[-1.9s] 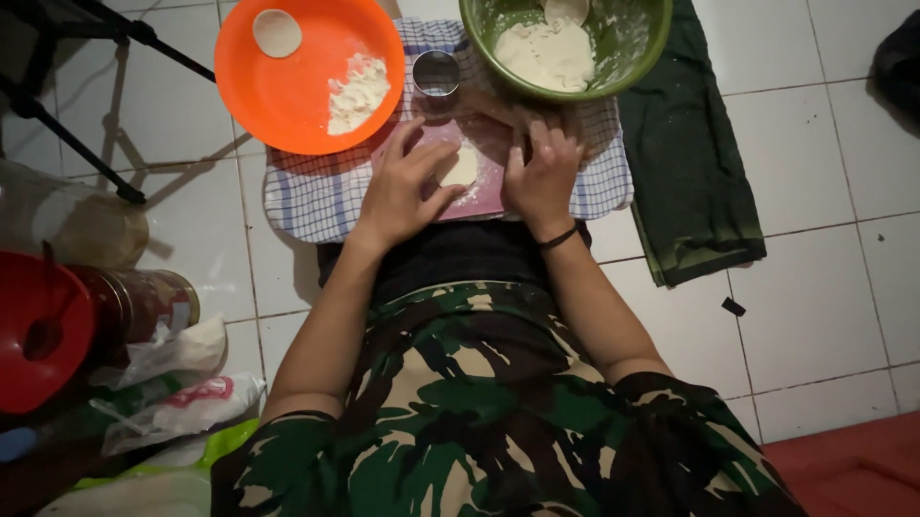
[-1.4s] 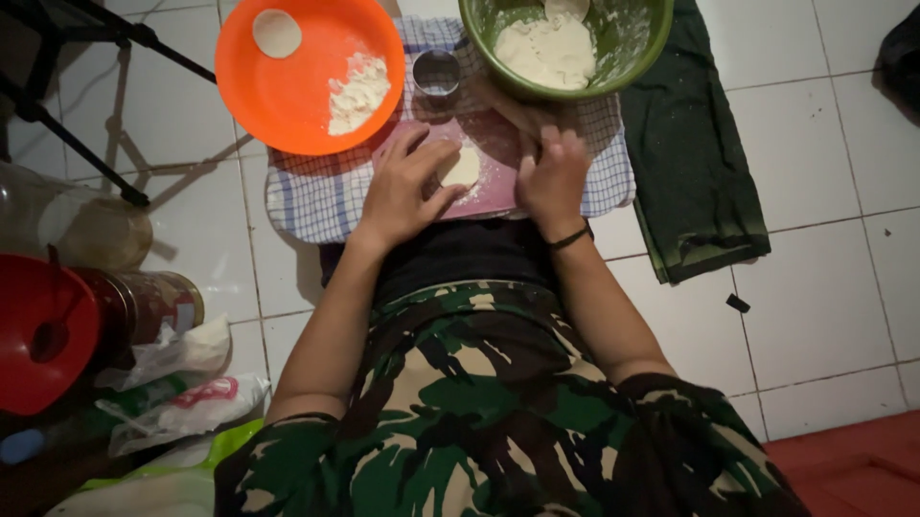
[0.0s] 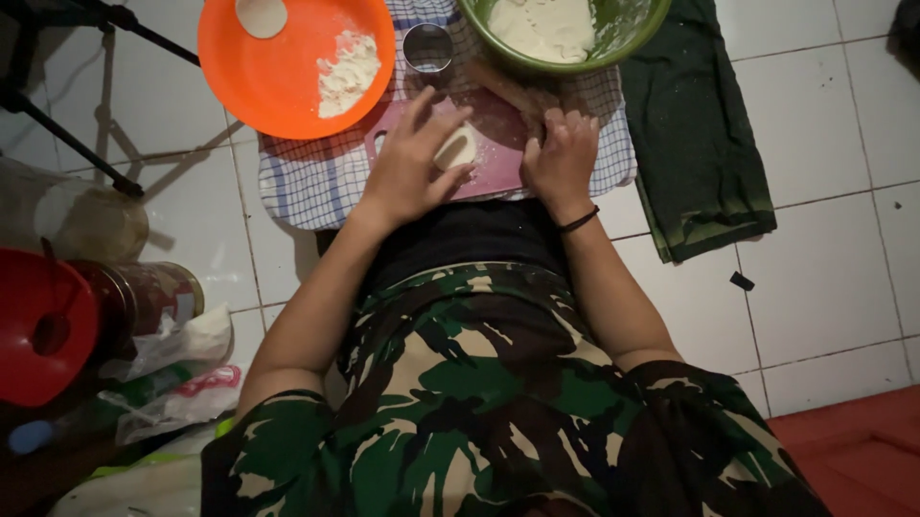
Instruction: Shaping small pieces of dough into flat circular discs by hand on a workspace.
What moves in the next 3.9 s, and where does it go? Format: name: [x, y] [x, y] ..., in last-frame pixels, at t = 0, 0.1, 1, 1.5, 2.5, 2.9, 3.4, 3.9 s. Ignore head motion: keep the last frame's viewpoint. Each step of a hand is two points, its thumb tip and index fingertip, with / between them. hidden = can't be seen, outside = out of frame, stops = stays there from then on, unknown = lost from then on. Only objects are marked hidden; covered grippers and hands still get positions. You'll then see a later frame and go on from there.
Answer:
left hand: [471, 169]/[471, 116] [471, 167]/[466, 120] [472, 161]/[478, 135] [470, 175]/[473, 121] [469, 163]/[458, 115] [469, 160]/[459, 118] [467, 165]/[462, 122] [449, 147]/[443, 134]
right hand: [539, 135]/[544, 123] [539, 134]/[544, 121] [529, 142]/[541, 119] [530, 137]/[540, 122] [528, 133]/[530, 107] [531, 130]/[536, 109] [528, 127]/[537, 106] [456, 113]/[452, 99]

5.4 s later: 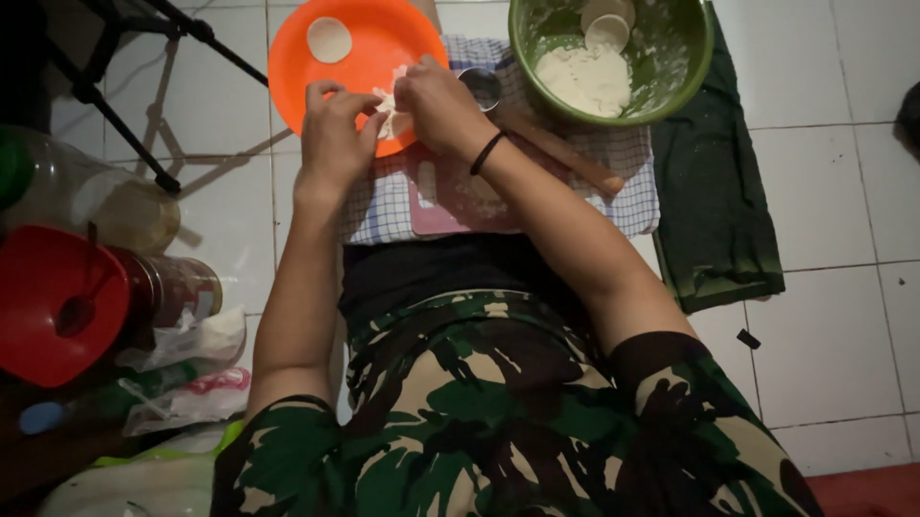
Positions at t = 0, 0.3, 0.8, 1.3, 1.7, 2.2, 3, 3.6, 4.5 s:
wooden rolling pin: [556, 149] [556, 149] [556, 149] [556, 149] [556, 149] [556, 149] [556, 149] [551, 149] [506, 179]
small flat dough disc: [483, 182] [483, 182] [497, 172] [497, 167] [498, 168] [501, 171] [497, 168] [506, 175] [506, 175]
left hand: [376, 117]/[377, 103] [414, 131]/[418, 117] [484, 164]/[487, 153] [484, 162]/[486, 157] [482, 163]/[485, 157] [484, 163]/[486, 160] [482, 163]/[482, 161] [487, 173]/[479, 145] [494, 207]/[492, 171]
right hand: [409, 104]/[406, 107] [450, 126]/[449, 123] [510, 170]/[500, 166] [517, 172]/[505, 162] [498, 194]/[495, 183] [506, 191]/[501, 183] [505, 181]/[504, 181] [569, 167]/[573, 151] [522, 198]/[522, 167]

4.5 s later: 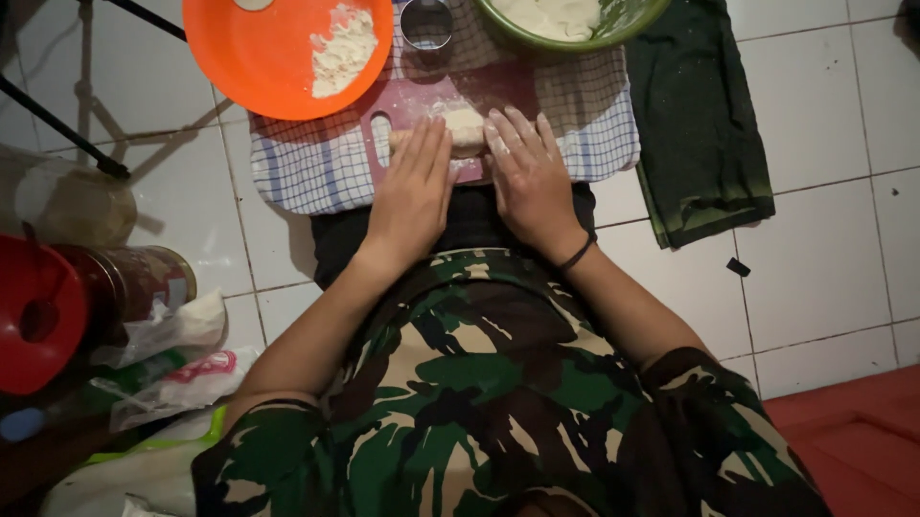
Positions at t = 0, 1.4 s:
wooden rolling pin: [467, 138] [464, 117]
left hand: [458, 170]/[452, 130] [450, 127]/[440, 90]
right hand: [488, 158]/[484, 123] [487, 132]/[487, 93]

